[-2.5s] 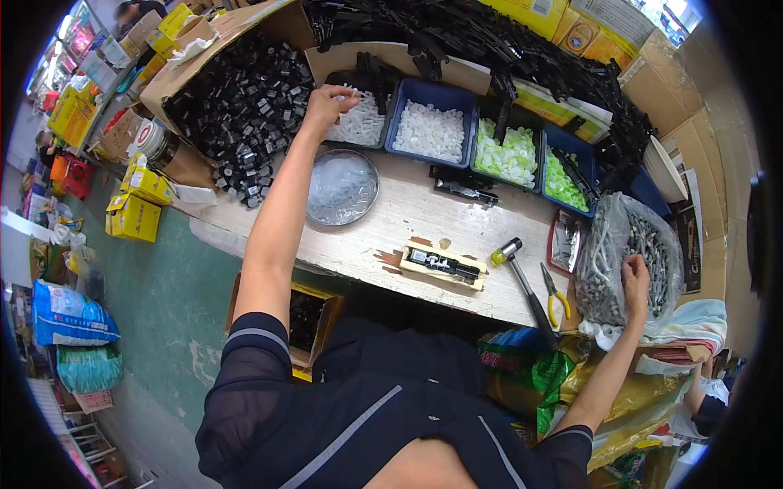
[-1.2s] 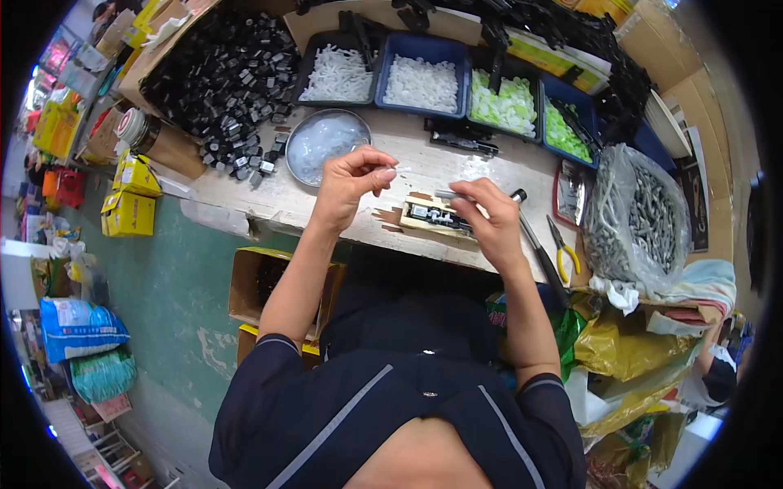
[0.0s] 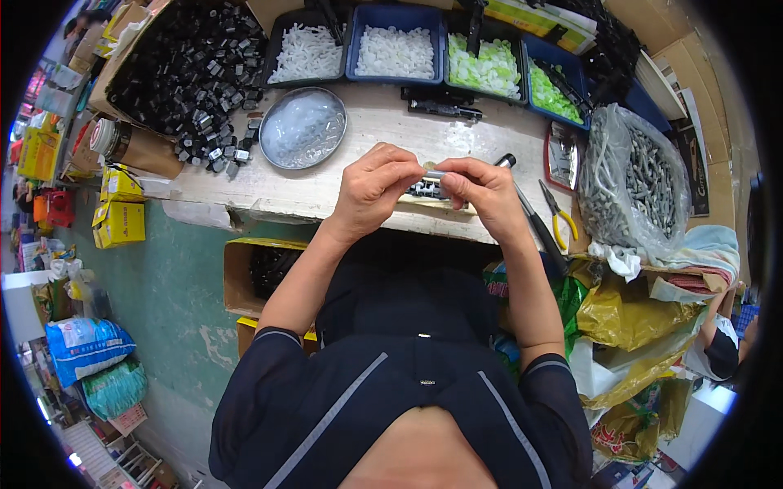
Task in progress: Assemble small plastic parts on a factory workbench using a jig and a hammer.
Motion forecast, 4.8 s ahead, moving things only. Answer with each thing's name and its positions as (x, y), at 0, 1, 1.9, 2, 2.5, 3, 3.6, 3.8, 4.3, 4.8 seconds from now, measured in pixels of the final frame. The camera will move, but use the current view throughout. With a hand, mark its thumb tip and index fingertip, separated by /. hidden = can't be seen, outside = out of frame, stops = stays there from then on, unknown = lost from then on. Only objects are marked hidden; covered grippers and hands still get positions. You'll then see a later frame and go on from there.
black plastic cover shell: (560, 83) (560, 83) (560, 83) (560, 83) (560, 83) (560, 83) (568, 86) (489, 151) (463, 170) (414, 184)
small grey rod: (436, 175) (449, 191) (452, 190) (452, 190) (452, 192) (447, 192) (447, 192) (447, 192) (447, 192) hidden
thin white plastic pin: (422, 174) (432, 190) (434, 188) (434, 188) (434, 190) hidden hidden hidden hidden hidden
left hand: (417, 178)/(421, 171) (430, 197)/(430, 178) (432, 197)/(431, 184) (432, 196)/(430, 185) (429, 198)/(430, 193) (426, 198)/(426, 194) (427, 202)/(426, 189) (447, 193)/(441, 148) (440, 226)/(435, 203) (398, 198)/(397, 160)
right hand: (446, 177)/(436, 171) (469, 191)/(470, 194) (468, 192)/(470, 196) (468, 192)/(470, 196) (467, 194)/(476, 197) (495, 130)/(497, 129) (557, 95)/(560, 81) (506, 166)/(504, 141) (458, 185)/(463, 160) (426, 195)/(417, 174)

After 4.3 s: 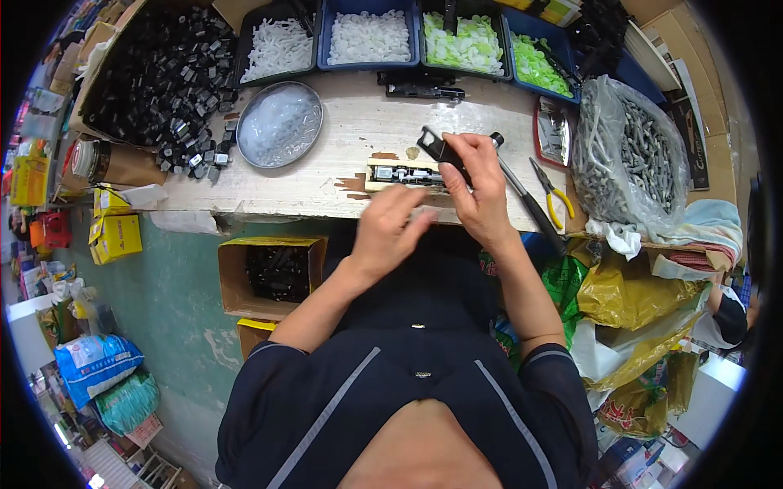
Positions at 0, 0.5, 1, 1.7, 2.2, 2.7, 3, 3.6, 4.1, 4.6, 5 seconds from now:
yellow-faced hammer with black handle: (520, 189) (520, 189) (507, 170) (476, 193) (467, 185) (460, 175) (432, 158) (382, 164) (505, 169) (488, 138) (488, 138)
black plastic housing with mechanism: (411, 176) (411, 176) (411, 176) (411, 176) (411, 176) (411, 176) (411, 176) (411, 176) (411, 176) (432, 172) (430, 98)
black plastic cover shell: (445, 153) (397, 171) (420, 175) (429, 176) (427, 171) (421, 173) (417, 172) (395, 170) (420, 176) (429, 172) (430, 98)
left hand: (427, 213)/(420, 189) (382, 187)/(377, 147) (385, 185)/(404, 159) (380, 180)/(421, 176) (382, 179)/(424, 175) (382, 175)/(410, 137) (386, 183)/(397, 129) (381, 192)/(364, 135) (390, 180)/(405, 156) (398, 176)/(415, 160) (408, 118)/(410, 113)
right hand: (442, 169)/(445, 142) (411, 181)/(399, 160) (492, 166)/(499, 144) (487, 199)/(487, 193) (478, 196)/(482, 194) (464, 185)/(469, 185) (445, 163)/(452, 165) (413, 164)/(420, 165) (509, 171)/(513, 162) (489, 96)/(486, 88) (411, 34)/(396, 23)

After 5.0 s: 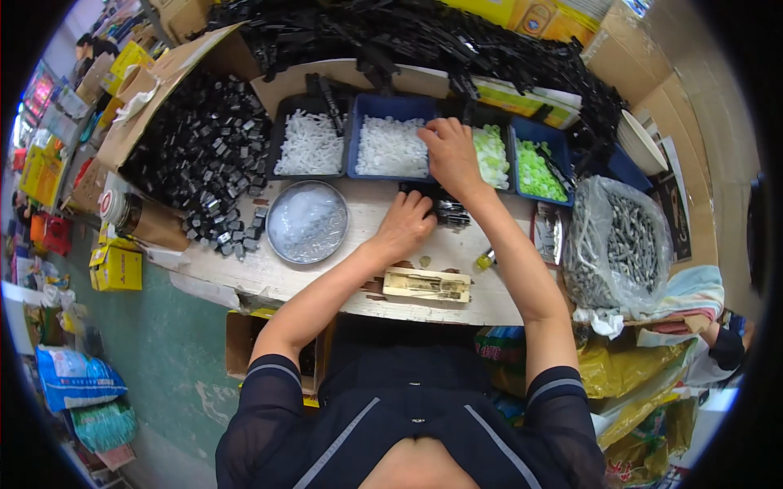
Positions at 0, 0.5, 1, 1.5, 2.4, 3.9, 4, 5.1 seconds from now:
black plastic housing shell: (330, 105) (327, 92) (400, 208) (429, 274) (414, 282) (434, 287) stops
small black plastic block: hidden hidden (246, 249) (258, 242) (364, 280) (410, 287) stops
left hand: (424, 228)/(425, 223) (252, 253)/(249, 247) (264, 251)/(252, 241) (271, 243)/(264, 236) (348, 262)/(360, 257) (397, 213)/(393, 196) (393, 160)/(385, 142) (420, 244)/(429, 236)
right hand: (433, 149)/(421, 138) (334, 104)/(343, 84) (405, 222)/(391, 196) (410, 295)/(408, 262) (430, 275)/(424, 263) (523, 240)/(524, 232) (551, 243)/(551, 237) (489, 254)/(488, 249)

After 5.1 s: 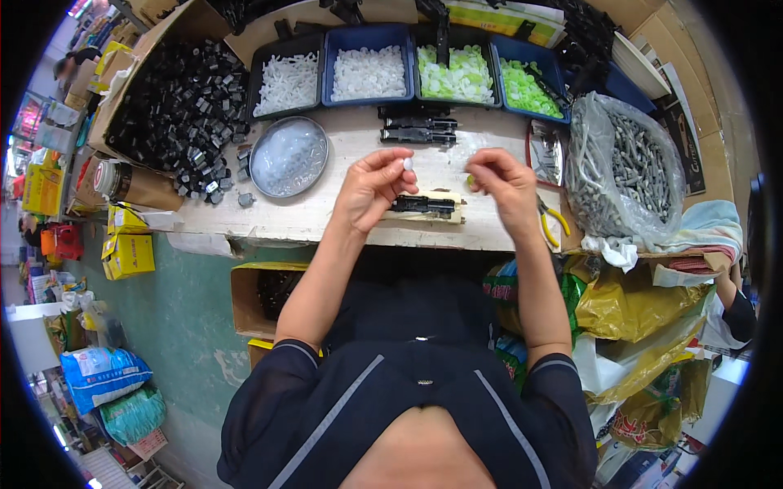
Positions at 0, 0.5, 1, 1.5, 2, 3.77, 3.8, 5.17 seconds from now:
small white plastic gear: (407, 164) (406, 186) (404, 194) (397, 193) (398, 190) hidden hidden hidden
small pale green plastic gear: hidden hidden hidden hidden hidden (449, 62) (449, 60) (419, 196)
thin metal axle pin: (467, 165) (411, 180) (411, 184) (398, 186) (400, 186) hidden hidden hidden
left hand: (397, 159)/(408, 151) (394, 184)/(406, 174) (396, 197)/(406, 183) (395, 200)/(397, 180) (399, 202)/(399, 185) (450, 70)/(448, 63) (451, 70)/(449, 65) (413, 203)/(413, 194)
right hand: (475, 167)/(474, 161) (418, 182)/(419, 179) (419, 181)/(419, 180) (406, 190)/(405, 187) (406, 195)/(409, 191) (553, 165)/(549, 156) (554, 165)/(550, 156) (421, 176)/(422, 181)

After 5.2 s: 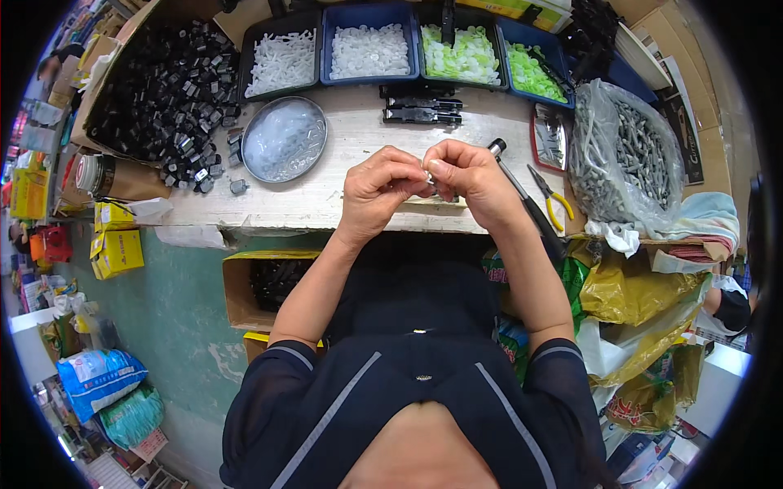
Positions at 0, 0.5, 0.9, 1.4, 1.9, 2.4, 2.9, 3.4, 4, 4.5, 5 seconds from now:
small pale green plastic gear: (429, 177) (419, 177) (412, 187) hidden hidden hidden hidden hidden hidden hidden hidden
small plastic gear: hidden hidden hidden hidden hidden hidden (505, 111) (460, 180) (441, 179) (436, 178) (430, 177)
thin metal axle pin: hidden hidden hidden hidden hidden hidden hidden (473, 173) (450, 172) (439, 175) (432, 177)
left hand: (421, 185)/(423, 176) (413, 182)/(416, 172) (409, 201)/(410, 179) (406, 193)/(405, 181) (517, 81)/(513, 70) (522, 81)/(523, 74) (508, 93)/(512, 88) (452, 180)/(460, 165) (434, 179)/(438, 171) (425, 179)/(429, 172) (423, 181)/(424, 173)
right hand: (432, 157)/(431, 162) (429, 183)/(430, 175) (426, 195)/(423, 190) (453, 178)/(449, 167) (535, 144)/(536, 136) (538, 145)/(537, 142) (543, 139)/(542, 136) (482, 168)/(478, 166) (459, 168)/(452, 169) (448, 172)/(440, 173) (439, 187)/(441, 179)

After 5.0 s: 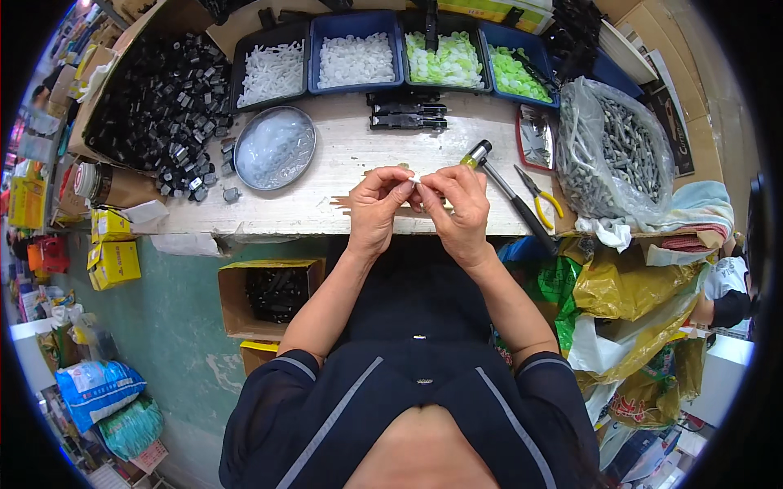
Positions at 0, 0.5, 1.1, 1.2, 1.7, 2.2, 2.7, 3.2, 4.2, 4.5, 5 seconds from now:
small plastic gear: (415, 180) (401, 191) hidden hidden hidden hidden hidden hidden hidden hidden hidden
left hand: (408, 184)/(409, 176) (393, 195)/(391, 187) (403, 196)/(401, 190) (400, 195)/(399, 188) (383, 187)/(383, 172) (376, 172)/(380, 162) (380, 172)/(382, 162) (385, 182)/(387, 171) (383, 173)/(384, 165) (387, 168)/(385, 160) (382, 184)/(381, 177)
right hand: (424, 189)/(426, 181) (420, 189)/(422, 185) (416, 191)/(414, 190) (413, 194)/(409, 189) (399, 197)/(400, 185) (397, 275)/(402, 257) (386, 240)/(400, 225) (400, 263)/(402, 250) (494, 179)/(496, 175) (494, 175)/(495, 170) (509, 156)/(509, 152)

